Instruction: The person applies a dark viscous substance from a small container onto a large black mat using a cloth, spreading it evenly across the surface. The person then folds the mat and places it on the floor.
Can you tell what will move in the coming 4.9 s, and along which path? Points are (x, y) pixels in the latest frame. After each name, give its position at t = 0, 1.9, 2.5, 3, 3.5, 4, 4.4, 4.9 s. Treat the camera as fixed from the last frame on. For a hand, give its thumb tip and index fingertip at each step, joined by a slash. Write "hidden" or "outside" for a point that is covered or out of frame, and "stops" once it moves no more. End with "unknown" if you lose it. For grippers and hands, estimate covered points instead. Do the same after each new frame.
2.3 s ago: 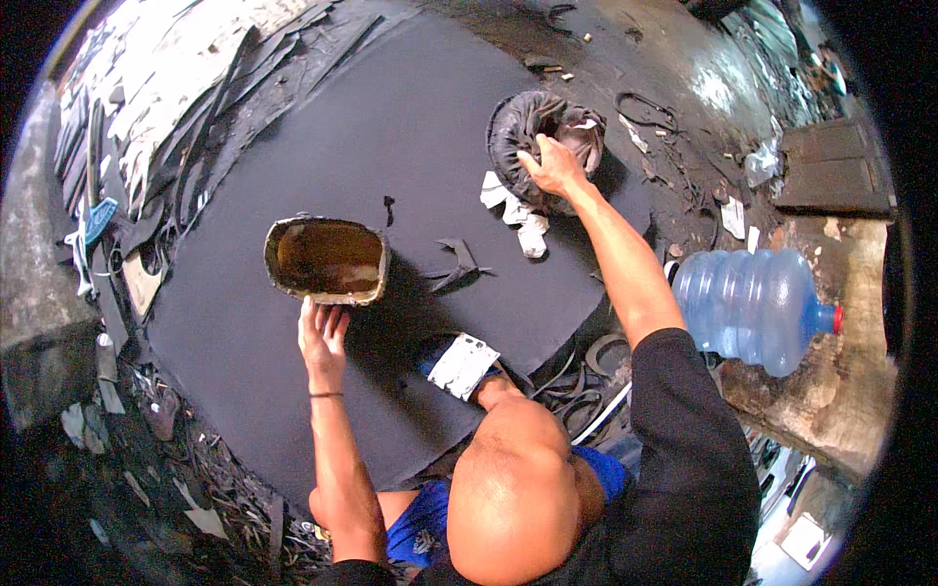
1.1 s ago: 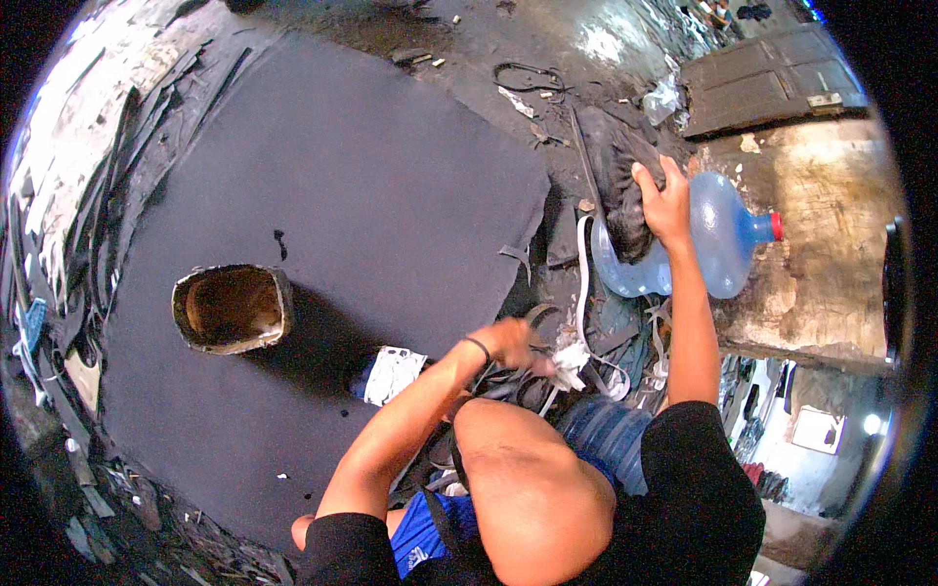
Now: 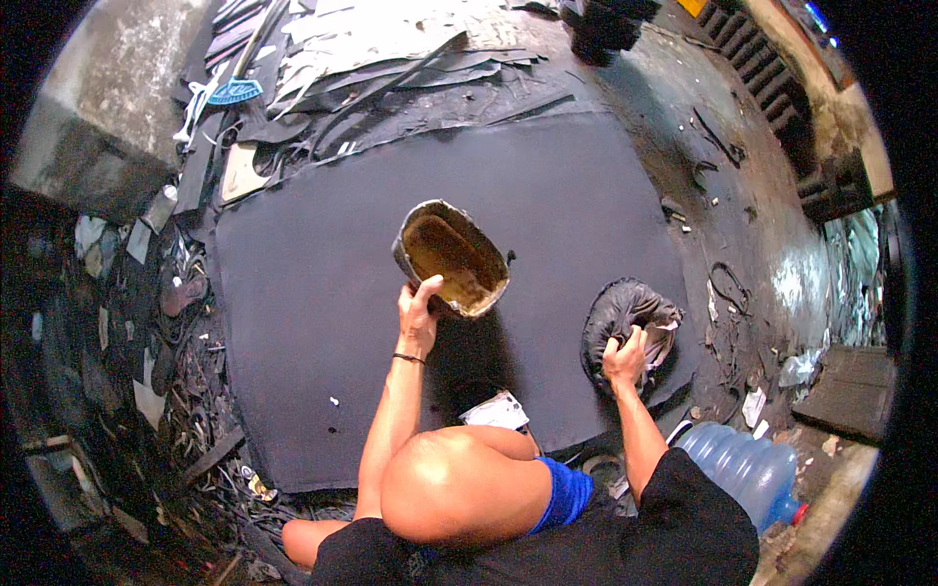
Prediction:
small crusty open container: (451, 259) (277, 326) (220, 404) (226, 420) (208, 452) (218, 485) (219, 489) (212, 515)
bunched gray cloth: (632, 331) (634, 157) (279, 239) (618, 141) (330, 225) (270, 177) (529, 173) (276, 425)
left hand: (438, 281)/(431, 270) (266, 339)/(280, 327) (212, 438)/(219, 419) (215, 452)/(214, 442) (204, 487)/(212, 470) (213, 517)/(221, 500) (217, 522)/(225, 508) (216, 548)/(221, 532)
right hand: (618, 340)/(634, 328) (620, 143)/(631, 150) (266, 282)/(268, 275) (584, 137)/(594, 145) (304, 275)/(310, 261) (258, 215)/(265, 209) (492, 171)/(511, 172) (302, 453)/(299, 449)

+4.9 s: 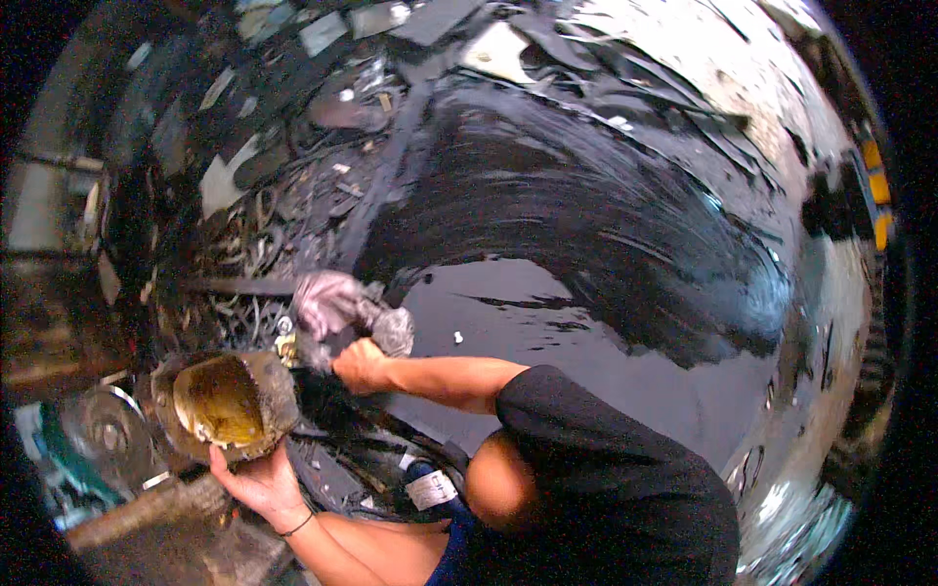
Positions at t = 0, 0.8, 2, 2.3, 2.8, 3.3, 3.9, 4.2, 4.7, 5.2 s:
small crusty open container: (224, 406) (593, 281) (388, 260) (432, 288) (509, 304) (492, 283) (456, 279) (403, 275) (361, 279) (308, 290)
bunched gray cloth: (346, 319) (748, 407) (507, 300) (713, 431) (720, 330) (705, 515) (602, 469) (705, 468) (458, 409) (737, 438)
left hand: (211, 452)/(219, 420) (543, 310)/(543, 285) (348, 307)/(369, 271) (381, 334)/(400, 285) (489, 381)/(466, 299) (460, 349)/(442, 280) (427, 346)/(431, 277) (363, 337)/(369, 271) (296, 330)/(324, 277) (246, 333)/(255, 287)
right hand: (357, 366)/(353, 357) (749, 390)/(744, 393) (462, 345)/(459, 313) (705, 415)/(707, 415) (685, 321)/(688, 315) (703, 488)/(696, 493) (556, 495)/(569, 477) (684, 464)/(685, 462) (423, 453)/(422, 421) (738, 421)/(739, 418)

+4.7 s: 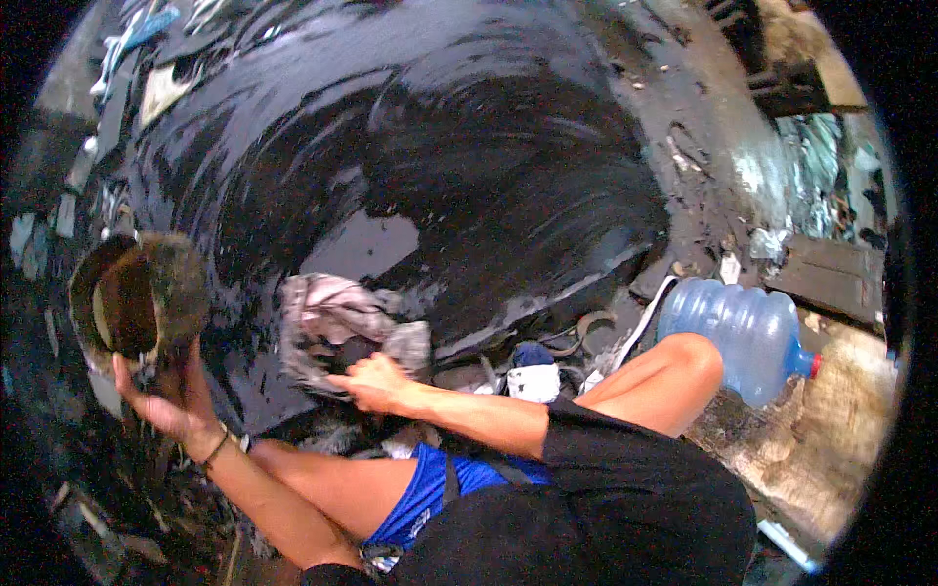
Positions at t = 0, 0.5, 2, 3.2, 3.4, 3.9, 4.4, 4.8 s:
small crusty open container: (139, 299) (121, 330) (153, 451) (147, 381) stops
bunched gray cloth: (352, 334) (633, 124) (306, 378) (315, 337) (253, 248) (651, 210) (669, 297) (669, 297)
large black rubber mat: (403, 190) (403, 190) (403, 190) (403, 190) (403, 190) (403, 190) (402, 180) (355, 164)
left hand: (115, 361)/(125, 321) (109, 398)/(112, 374) (163, 460)/(162, 442) (193, 450)/(209, 453) (299, 427)/(304, 423) (286, 420)/(298, 412) (211, 400)/(224, 393) (44, 437)/(52, 421)
right hand: (368, 396)/(339, 371) (615, 113)/(616, 113) (372, 403)/(336, 392) (335, 387)/(318, 364) (262, 308)/(249, 287) (626, 205)/(638, 210) (611, 263)/(597, 280) (554, 303)/(534, 314)

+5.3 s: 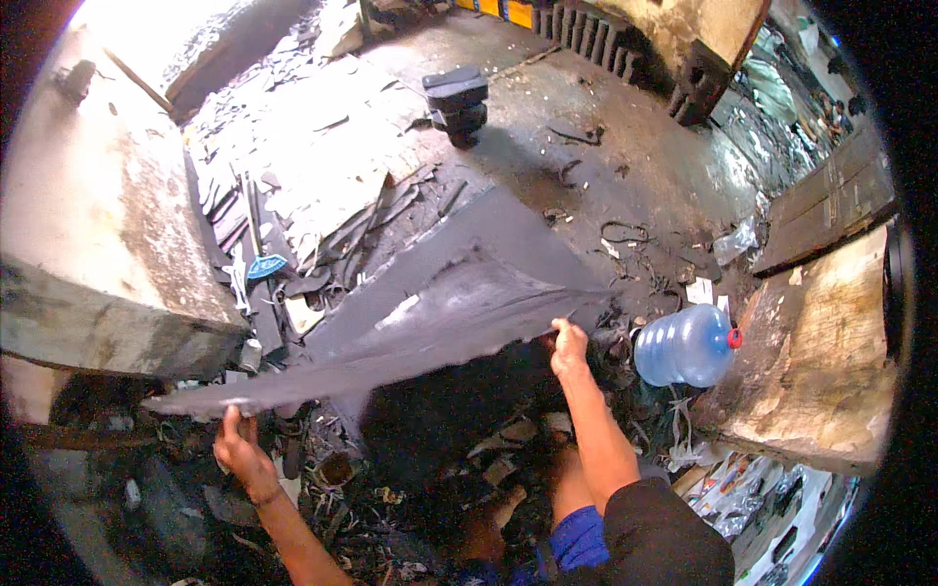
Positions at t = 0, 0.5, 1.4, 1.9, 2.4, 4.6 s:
small crusty open container: (337, 467) (337, 467) (337, 467) (337, 467) (337, 467) (356, 415)
bunched gray cloth: (613, 353) (613, 353) (613, 353) (613, 353) (613, 353) (579, 330)
large black rubber mat: (432, 330) (491, 238) (625, 192) stops
left hand: (229, 412)/(231, 408) (283, 149)/(292, 150) (533, 191)/(526, 195) (433, 388)/(433, 388) (433, 542)/(430, 540) (359, 436)/(361, 428)
right hand: (552, 324)/(551, 325) (712, 133)/(704, 142) (640, 277)/(638, 278) (603, 358)/(605, 354) (600, 400)/(601, 398) (567, 333)/(580, 329)

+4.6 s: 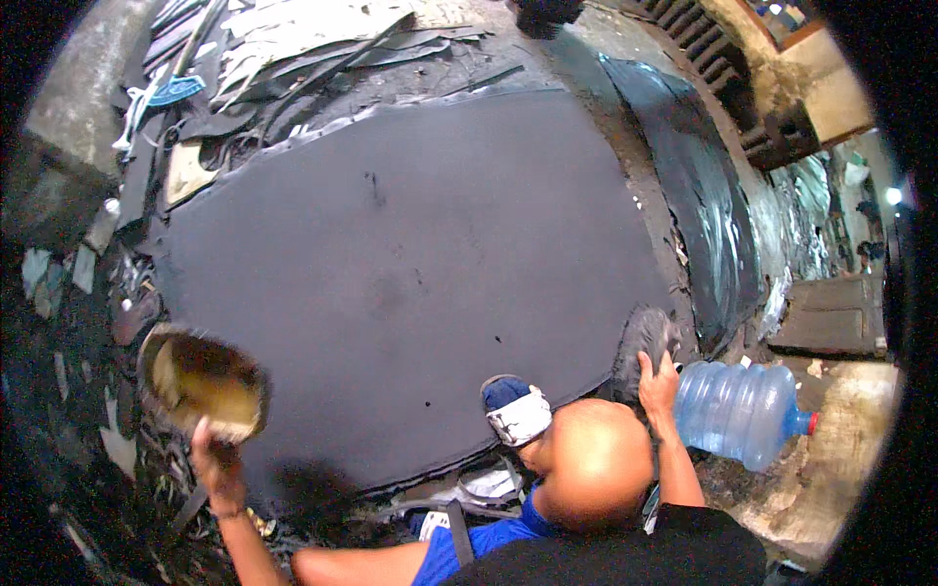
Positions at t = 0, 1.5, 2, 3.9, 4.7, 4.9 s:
small crusty open container: (205, 384) (217, 323) (192, 406) (218, 566) (221, 580) (205, 542)
bunched gray cloth: (646, 352) (544, 118) (373, 139) (483, 144) (240, 363) (310, 189)
left hand: (200, 433)/(208, 415) (196, 372)/(206, 355) (181, 465)/(188, 438) outside/(243, 585) outside (238, 570)/(213, 580)
right hand: (643, 353)/(657, 353) (519, 119)/(523, 119) (330, 172)/(333, 166) (460, 132)/(475, 136) (258, 407)/(239, 402) (308, 228)/(297, 209)

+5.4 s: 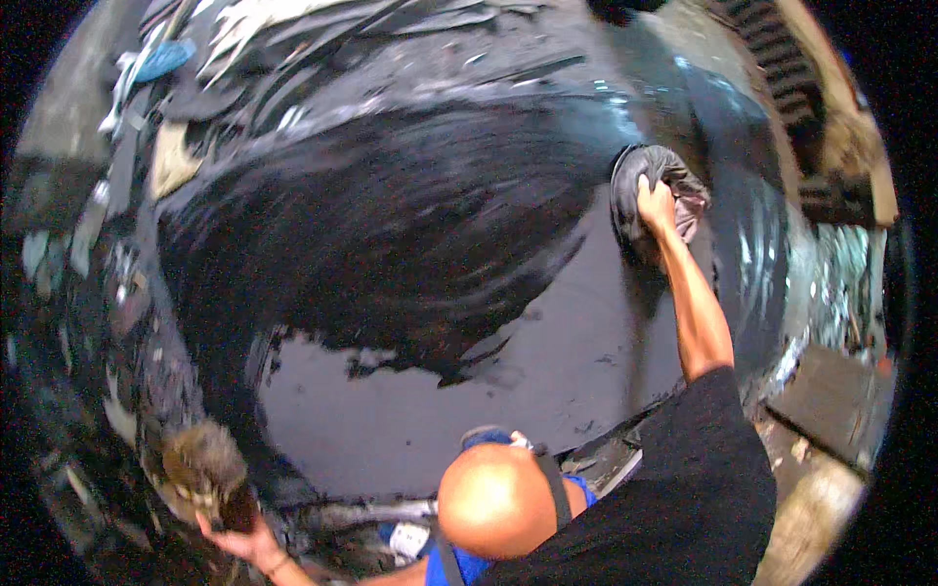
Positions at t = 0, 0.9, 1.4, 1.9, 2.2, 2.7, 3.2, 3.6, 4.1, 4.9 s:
small crusty open container: (202, 469) (297, 388) (442, 345) (248, 441) (242, 458) (273, 433) (285, 444) (243, 468) (224, 466) (185, 492)
bunched gray cloth: (658, 199) (617, 300) (633, 387) (459, 265) (487, 381) (546, 317) (674, 299) (549, 312) (507, 217) (407, 443)
left hand: (212, 514)/(199, 493) (302, 438)/(288, 408) (468, 390)/(384, 353) (248, 482)/(252, 448) (227, 504)/(228, 452) (246, 493)/(245, 433) (261, 502)/(260, 447) (234, 535)/(220, 478) (232, 526)/(202, 488) (179, 539)/(174, 500)
right hand: (642, 175)/(650, 186) (593, 302)/(602, 306) (617, 381)/(622, 377) (412, 312)/(415, 296) (455, 429)/(453, 408) (508, 356)/(508, 342) (656, 273)/(653, 282) (516, 358)/(513, 334) (460, 264)/(459, 250) (400, 499)/(386, 482)

